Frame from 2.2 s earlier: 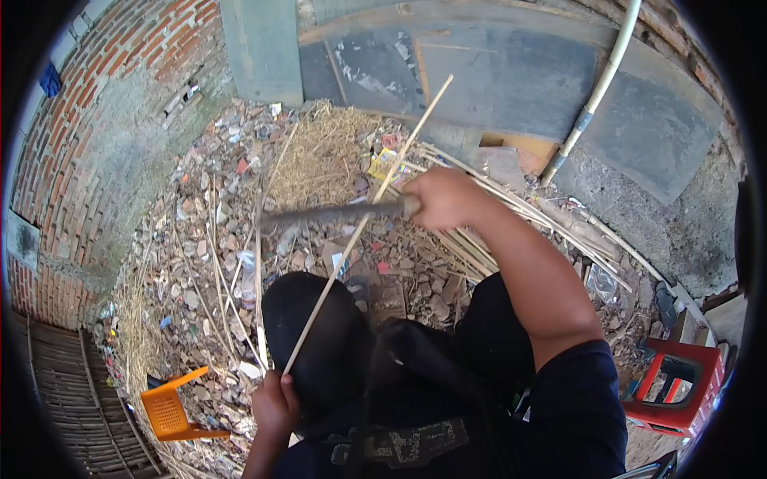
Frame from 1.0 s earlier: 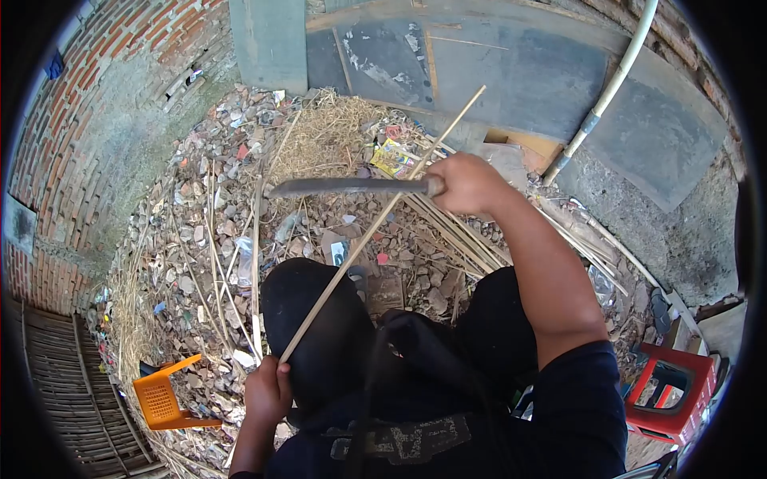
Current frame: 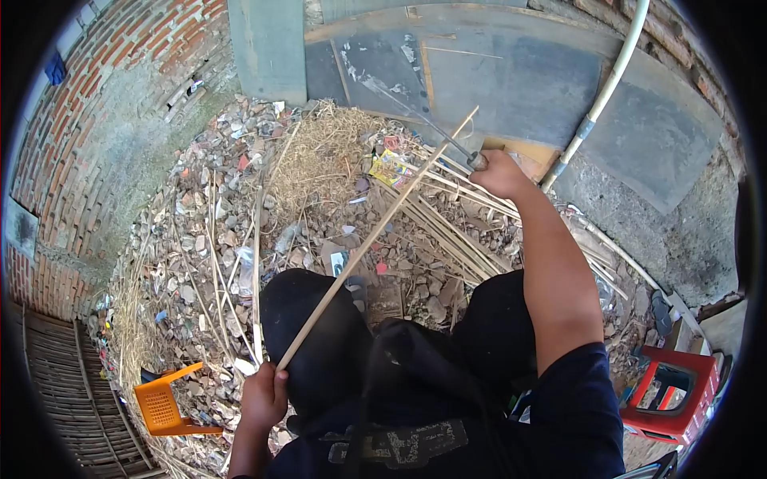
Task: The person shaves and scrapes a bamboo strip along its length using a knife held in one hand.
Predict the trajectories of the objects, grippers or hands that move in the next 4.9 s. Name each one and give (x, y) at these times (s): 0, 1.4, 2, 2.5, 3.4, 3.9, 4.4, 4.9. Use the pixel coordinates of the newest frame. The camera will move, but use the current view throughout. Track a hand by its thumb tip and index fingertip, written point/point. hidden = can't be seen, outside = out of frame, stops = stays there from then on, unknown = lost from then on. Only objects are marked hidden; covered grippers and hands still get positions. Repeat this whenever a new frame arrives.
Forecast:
long machete knife: (436, 127) (504, 97) (500, 101) (493, 100) (499, 97) (498, 98) (502, 98) (497, 80)
long thin bamboo strip: (363, 249) (353, 252) (317, 294) (313, 302) (316, 298) (314, 301) (320, 293) (337, 269)
left hand: (283, 370)/(277, 377) (268, 361)/(258, 360) (279, 355)/(253, 310) (281, 354)/(269, 308) (281, 353)/(269, 307) (281, 353)/(268, 306) (274, 366)/(252, 332) (271, 373)/(266, 380)
right hand: (472, 177)/(474, 170) (483, 128)/(481, 138) (477, 133)/(476, 137) (472, 134)/(476, 141) (478, 129)/(479, 139) (477, 129)/(484, 142) (480, 129)/(483, 138) (471, 127)/(475, 136)

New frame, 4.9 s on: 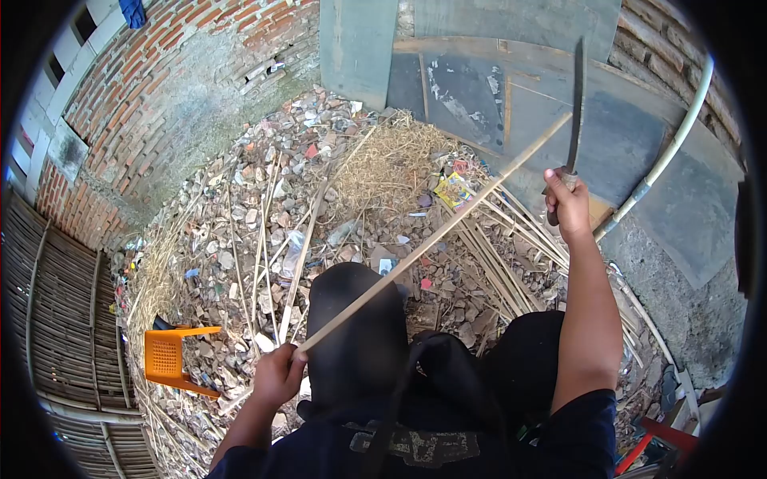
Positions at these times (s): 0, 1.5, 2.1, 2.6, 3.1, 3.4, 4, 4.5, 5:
long machete knife: (575, 132) (461, 169) (412, 230) (424, 222) (442, 204) (422, 221) (414, 225) (418, 231) (433, 219)
long thin bamboo strip: (395, 272) (407, 251) (406, 246) (414, 248) (413, 246) (408, 264) (424, 252) (415, 253) (419, 260)
left hand: (305, 354)/(296, 359) (308, 351)/(300, 362) (307, 351)/(299, 367) (308, 351)/(299, 364) (309, 362)/(304, 368) (307, 352)/(305, 341) (317, 357)/(312, 369) (316, 354)/(311, 368) (316, 355)/(306, 362)
right hand: (546, 171)/(547, 179) (497, 219)/(502, 213) (481, 248)/(482, 236) (493, 234)/(495, 222) (503, 235)/(506, 225) (490, 245)/(492, 230) (484, 250)/(489, 235) (486, 245)/(488, 234) (498, 235)/(497, 224)

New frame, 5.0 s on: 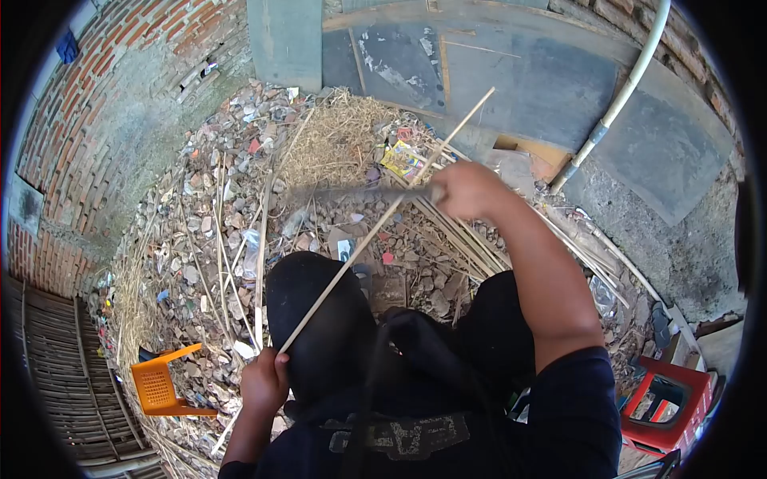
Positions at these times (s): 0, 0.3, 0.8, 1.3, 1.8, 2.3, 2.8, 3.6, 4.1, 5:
long machete knife: (374, 192) (401, 161) (361, 186) (374, 158) (378, 154) (377, 152) (377, 159) (404, 131) (401, 150) (410, 149)
long thin bamboo strip: (368, 237) (370, 247) (367, 232) (358, 231) (354, 221) (359, 228) (364, 223) (358, 222) (345, 237) (349, 259)
left hand: (283, 355)/(276, 363) (279, 357)/(273, 366) (280, 356)/(276, 368) (282, 354)/(276, 359) (282, 353)/(276, 363) (281, 356)/(275, 366) (282, 355)/(276, 364) (282, 351)/(276, 363) (257, 362)/(256, 374) (252, 374)/(250, 389)
right hand: (446, 197)/(444, 186) (466, 191)/(467, 179) (441, 199)/(442, 188) (440, 195)/(440, 187) (445, 186)/(446, 179) (447, 186)/(448, 175) (454, 188)/(452, 180) (468, 170)/(466, 163) (468, 178)/(467, 168) (477, 180)/(474, 170)

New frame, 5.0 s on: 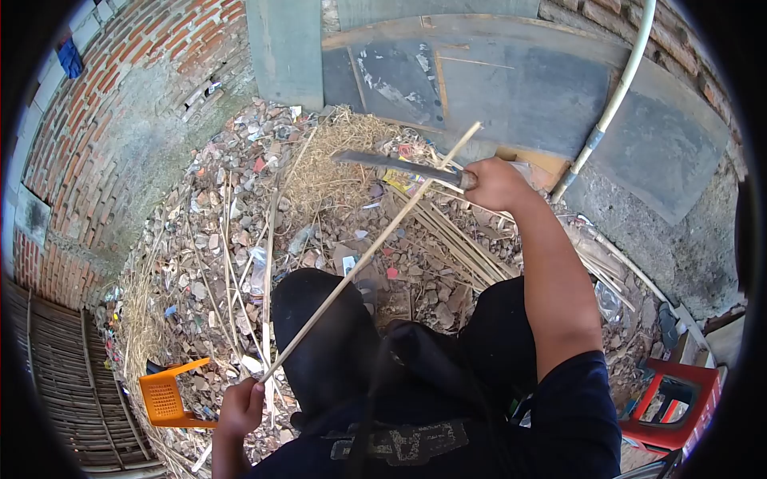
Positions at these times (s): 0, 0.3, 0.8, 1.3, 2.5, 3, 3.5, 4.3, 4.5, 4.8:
long machete knife: (407, 166) (428, 143) (439, 150) (446, 148) (502, 127) (467, 136) (496, 129) (465, 134) stops
long thin bamboo strip: (352, 274) (350, 272) (352, 279) (352, 273) (333, 291) (335, 299) (337, 294) (336, 297) (335, 299) (337, 293)
left hand: (259, 385)/(257, 399) (260, 384)/(256, 398) (260, 385)/(251, 401) (253, 381)/(247, 395) (264, 359)/(246, 318) (268, 360)/(261, 317) (271, 360)/(267, 310) (283, 361)/(270, 309) (288, 360)/(278, 308) (287, 360)/(285, 312)
right hand: (473, 194)/(470, 184) (478, 188)/(473, 176) (491, 185)/(489, 173) (499, 185)/(498, 172) (515, 172)/(519, 164) (499, 176)/(501, 166) (499, 165)/(507, 163) (490, 177)/(497, 173) stops

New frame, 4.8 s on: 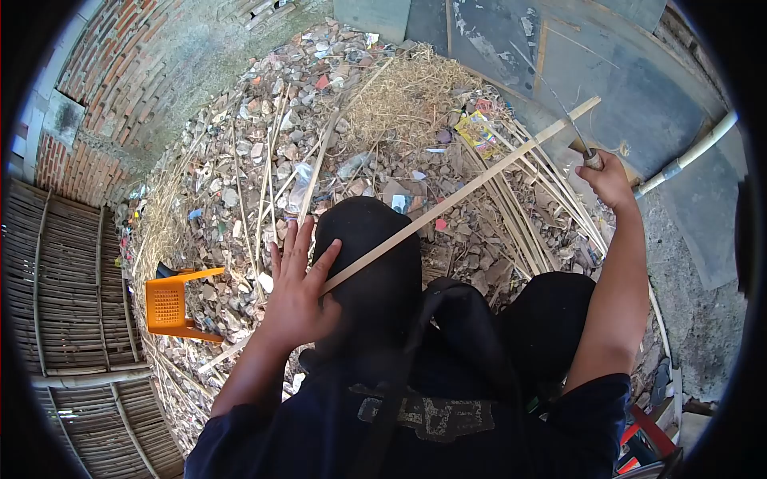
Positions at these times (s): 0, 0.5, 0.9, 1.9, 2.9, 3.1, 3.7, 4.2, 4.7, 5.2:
long machete knife: (566, 111) (563, 112) (546, 110) (535, 114) (473, 137) (476, 135) (459, 148) (453, 146) (461, 136) (493, 104)
long thin bamboo strip: (401, 235) (398, 238) (424, 182) (432, 210) (432, 199) (421, 217) (444, 170) (453, 183) (443, 182) (437, 180)
left hand: (322, 297)/(336, 242) (321, 298)/(328, 245) (319, 295)/(309, 284) (288, 312)/(283, 326) (326, 325)/(313, 325) (310, 356)/(293, 342) (326, 303)/(317, 309) (325, 297)/(314, 306) stops
right hand: (580, 166)/(585, 162) (579, 171)/(585, 156) (579, 169)/(583, 161) (587, 165)/(587, 152) (544, 183)/(539, 165) (545, 183)/(541, 166) (533, 185)/(534, 177) (524, 186)/(526, 176) (533, 178)/(534, 171) (533, 173)/(532, 167)

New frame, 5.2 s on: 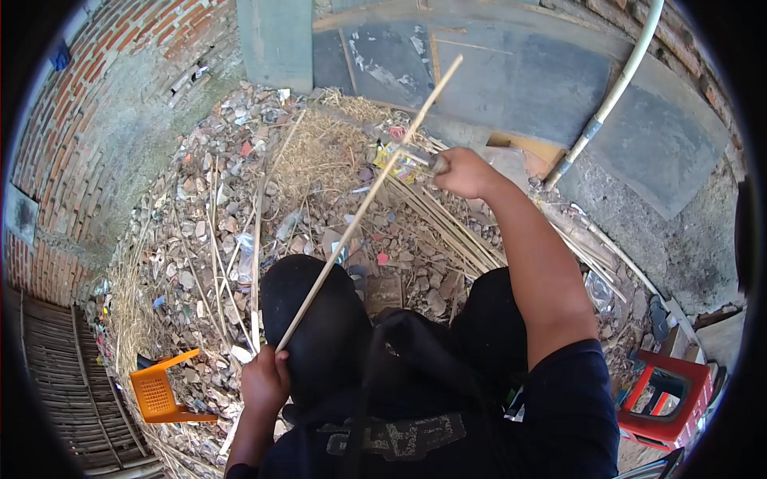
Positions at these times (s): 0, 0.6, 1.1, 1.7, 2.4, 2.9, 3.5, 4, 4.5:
long machete knife: (386, 137) (412, 140) (434, 140) (369, 182) (385, 142) (391, 145) (388, 147) (382, 153) (376, 145)
long thin bamboo strip: (354, 223) (366, 245) (372, 229) (366, 225) (357, 223) (363, 218) (345, 221) (350, 237) (354, 223)
right hand: (439, 189)/(439, 182) (460, 180)/(464, 172) (463, 176)/(468, 168) (447, 195)/(445, 184) (442, 189)/(444, 180) (459, 183)/(455, 172) (436, 192)/(429, 180) (441, 190)/(441, 180) (440, 191)/(442, 182)

